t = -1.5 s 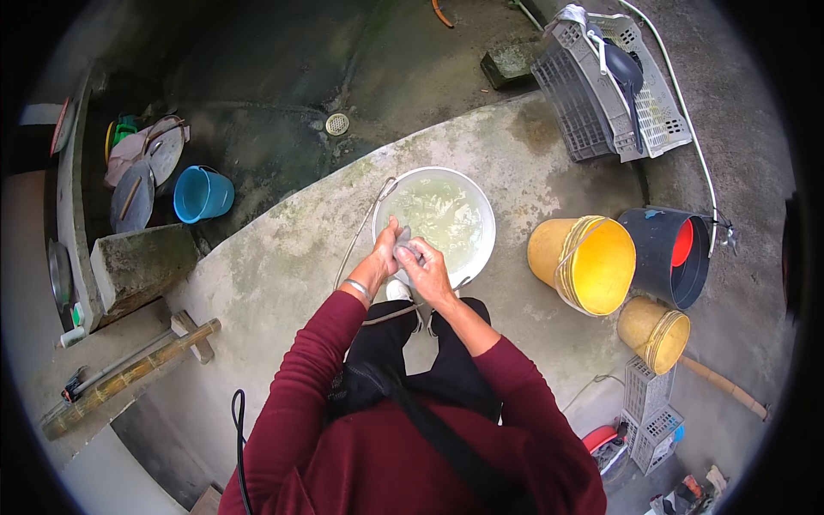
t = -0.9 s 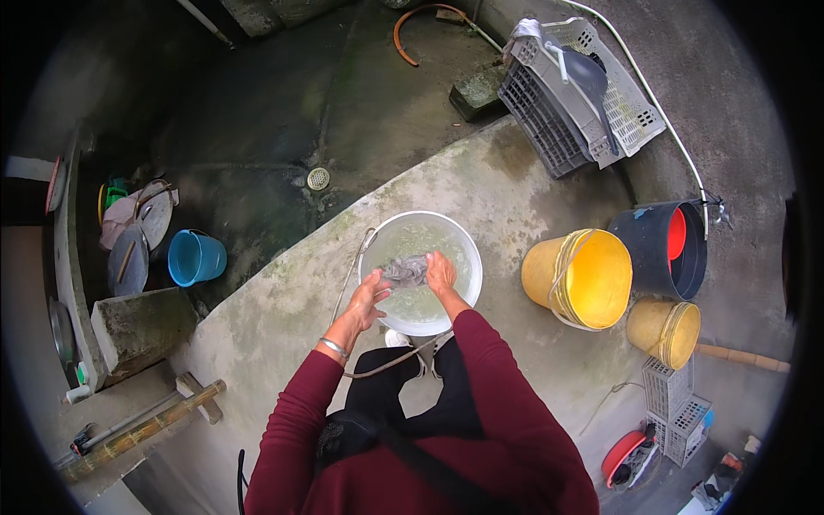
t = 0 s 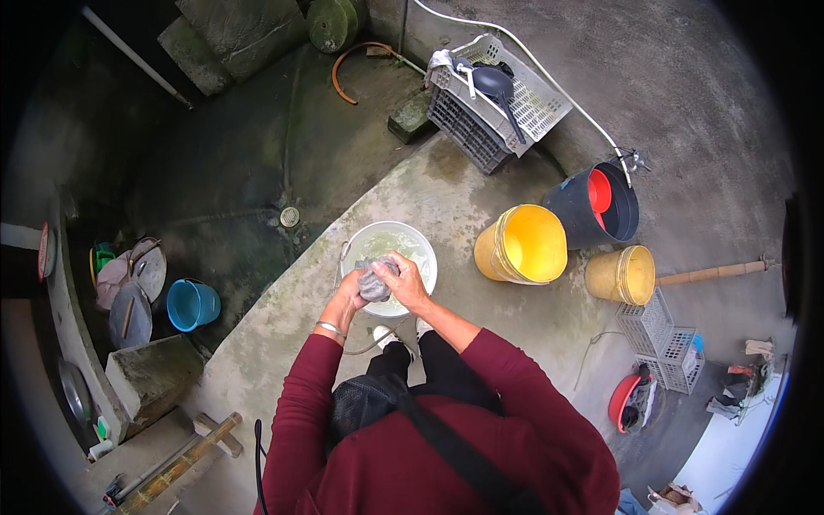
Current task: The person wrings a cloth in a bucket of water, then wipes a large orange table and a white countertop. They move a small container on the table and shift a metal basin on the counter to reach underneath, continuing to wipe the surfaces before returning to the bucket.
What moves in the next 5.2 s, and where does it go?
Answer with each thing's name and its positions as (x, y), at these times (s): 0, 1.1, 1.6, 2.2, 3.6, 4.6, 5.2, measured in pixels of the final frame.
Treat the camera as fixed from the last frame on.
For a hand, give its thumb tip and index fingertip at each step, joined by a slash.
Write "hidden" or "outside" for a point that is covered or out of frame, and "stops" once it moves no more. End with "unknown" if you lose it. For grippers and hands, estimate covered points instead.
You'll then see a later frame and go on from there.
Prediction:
grey cloth: (375, 281) (375, 262) (373, 236) (365, 233) outside outside outside
left hand: (370, 270)/(381, 267) (378, 251)/(396, 259) (399, 251)/(392, 247) (362, 253)/(349, 251) outside outside outside
right hand: (375, 268)/(378, 272) (374, 229)/(348, 208) (353, 200)/(341, 192) (356, 213)/(349, 206) (230, 428)/(232, 428) outside outside

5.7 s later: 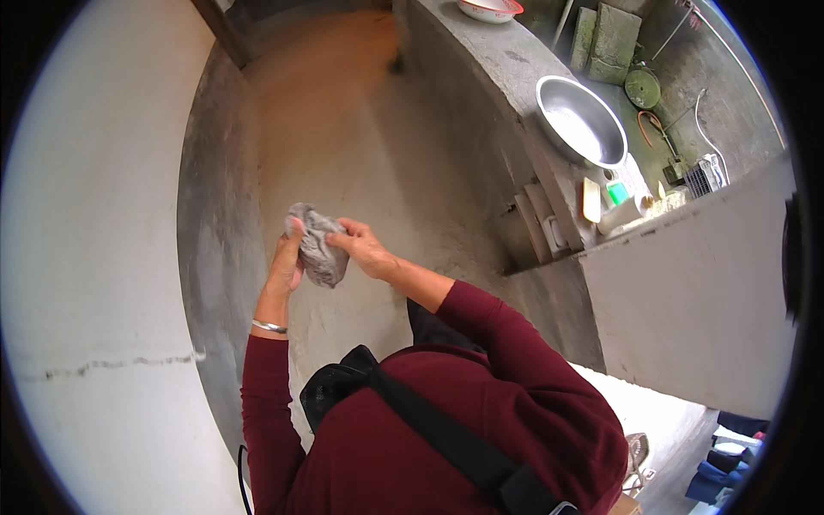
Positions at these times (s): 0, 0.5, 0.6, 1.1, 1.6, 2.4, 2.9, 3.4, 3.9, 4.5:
grey cloth: (318, 247) (322, 68) (330, 63) (293, 29) (285, 1) outside outside outside outside outside
left hand: (294, 219)/(314, 222) (284, 93)/(283, 98) (287, 76)/(288, 81) (310, 30)/(314, 31) outside outside outside outside outside outside
right hand: (328, 236)/(324, 226) (329, 52)/(328, 53) (330, 52)/(333, 51) (297, 23)/(294, 20) outside outside outside outside outside outside

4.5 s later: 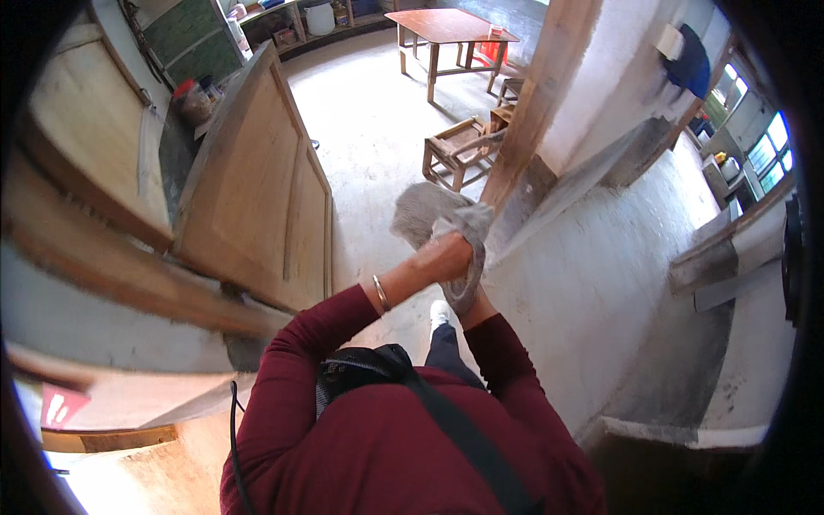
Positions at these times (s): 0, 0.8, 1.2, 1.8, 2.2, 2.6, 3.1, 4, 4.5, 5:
grey cloth: (438, 221) (365, 90) (387, 58) (408, 28) (458, 33) (456, 51) (415, 39) (434, 41) (470, 45) (478, 43)
left hand: (465, 255)/(467, 247) (395, 90)/(392, 93) (403, 66)/(401, 68) (395, 25)/(401, 25) (391, 17)/(395, 19) (393, 20)/(394, 24) (403, 15)/(403, 21) (415, 19)/(416, 24) (442, 22)/(441, 26) (469, 22)/(465, 20)
right hand: (454, 222)/(471, 211) (372, 84)/(373, 80) (390, 64)/(391, 62) (399, 27)/(398, 27) (444, 36)/(449, 35) (444, 52)/(452, 49) (406, 35)/(408, 36) (427, 41)/(428, 39) (460, 43)/(464, 45) (471, 42)/(470, 40)

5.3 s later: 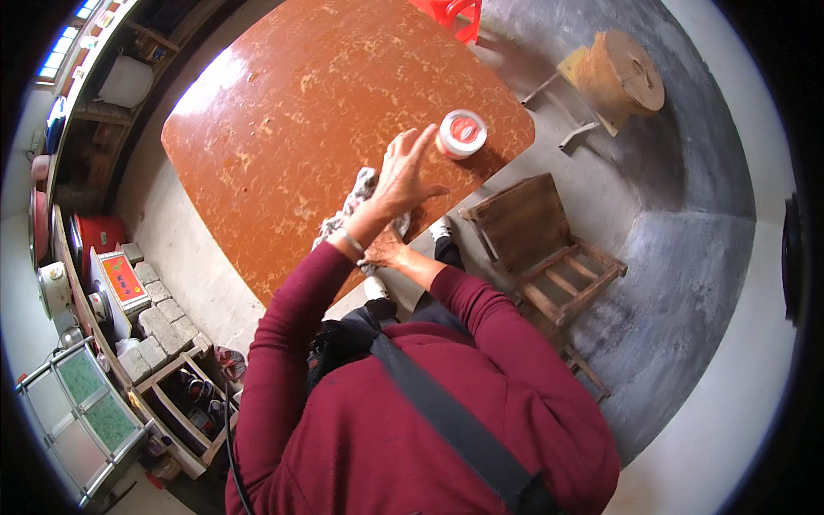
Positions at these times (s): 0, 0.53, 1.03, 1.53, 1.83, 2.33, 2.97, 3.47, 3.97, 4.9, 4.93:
grey cloth: (357, 212) (475, 131) (515, 112) (402, 47) (438, 94) (380, 82) (365, 107) (238, 196) (238, 269) (323, 239) (336, 226)
small round container with red and white lid: (461, 135) (454, 86) (360, 140) (324, 190) (330, 190) (309, 212) (295, 262) (273, 337) (265, 333) (262, 272) (266, 263)
left hand: (441, 189)/(433, 127) (465, 105)/(458, 58) (377, 151)/(344, 109) (346, 200)/(301, 167) (348, 203)/(308, 169) (328, 224)/(286, 194) (317, 267)/(269, 249) (299, 335)/(252, 331) (289, 336)/(246, 325) (281, 274)/(246, 262) (282, 261)/(253, 251)
right hand: (347, 249)/(343, 222) (451, 144)/(448, 138) (511, 131)/(507, 113) (387, 56)/(381, 41) (437, 113)/(426, 103) (364, 101)/(363, 76) (360, 121)/(350, 99) (242, 216)/(225, 210) (255, 260)/(227, 262) (335, 260)/(315, 260) (346, 246)/(326, 246)

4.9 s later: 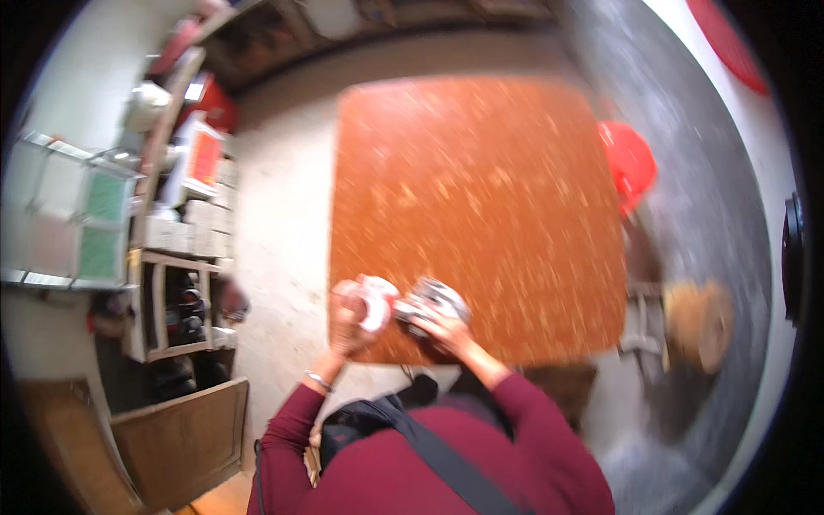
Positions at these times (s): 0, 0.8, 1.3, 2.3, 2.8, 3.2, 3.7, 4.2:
grey cloth: (434, 308) (596, 318) (478, 316) (392, 325) (352, 215) (373, 299) (353, 143) (368, 221)
small round container with red and white lid: (372, 304) (527, 257) stops
left hand: (384, 310)/(370, 287) (529, 267)/(548, 235) (513, 284)/(523, 225) (292, 351)/(266, 321) (265, 291)/(250, 255) (254, 245)/(249, 210) (240, 175)/(242, 146) (268, 142)/(279, 113)
right hand: (428, 327)/(415, 317) (581, 319)/(588, 308) (463, 336)/(454, 324) (380, 341)/(371, 324) (339, 227)/(332, 214) (363, 301)/(387, 282) (337, 150)/(348, 135) (361, 223)/(381, 220)

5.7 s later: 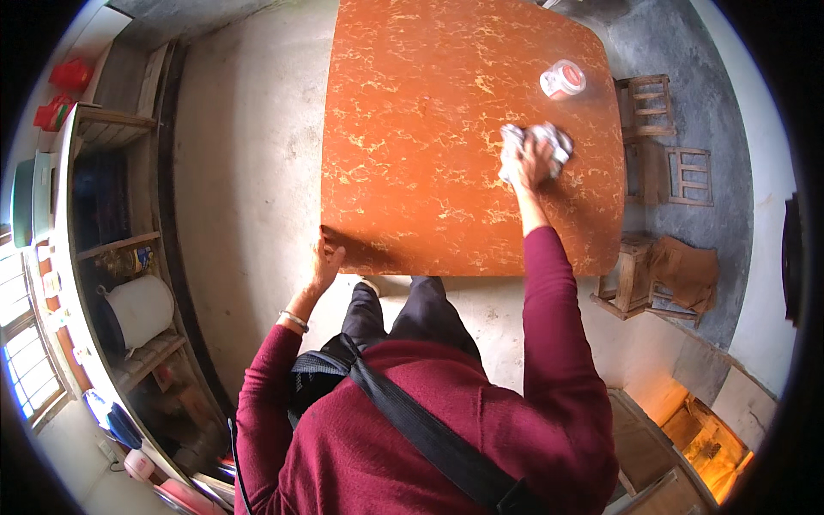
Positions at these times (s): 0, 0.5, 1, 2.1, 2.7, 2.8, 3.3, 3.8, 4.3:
grey cloth: (534, 152) (292, 213) (550, 189) (370, 261) (593, 238) (576, 228) (332, 217) (502, 228) (467, 85)
left hand: (342, 249)/(320, 227) (321, 274)/(300, 256) (340, 256)/(336, 248) (308, 270)/(300, 249) (323, 259)/(328, 249) (322, 258)/(326, 251) (290, 264)/(298, 239) (248, 219)/(258, 200) (249, 127)/(262, 112)
right hand: (509, 142)/(529, 132) (299, 206)/(289, 199) (552, 196)/(555, 185) (384, 268)/(374, 258) (586, 252)/(596, 237) (566, 239)/(574, 223) (327, 219)/(324, 205) (503, 238)/(522, 239) (455, 88)/(462, 82)

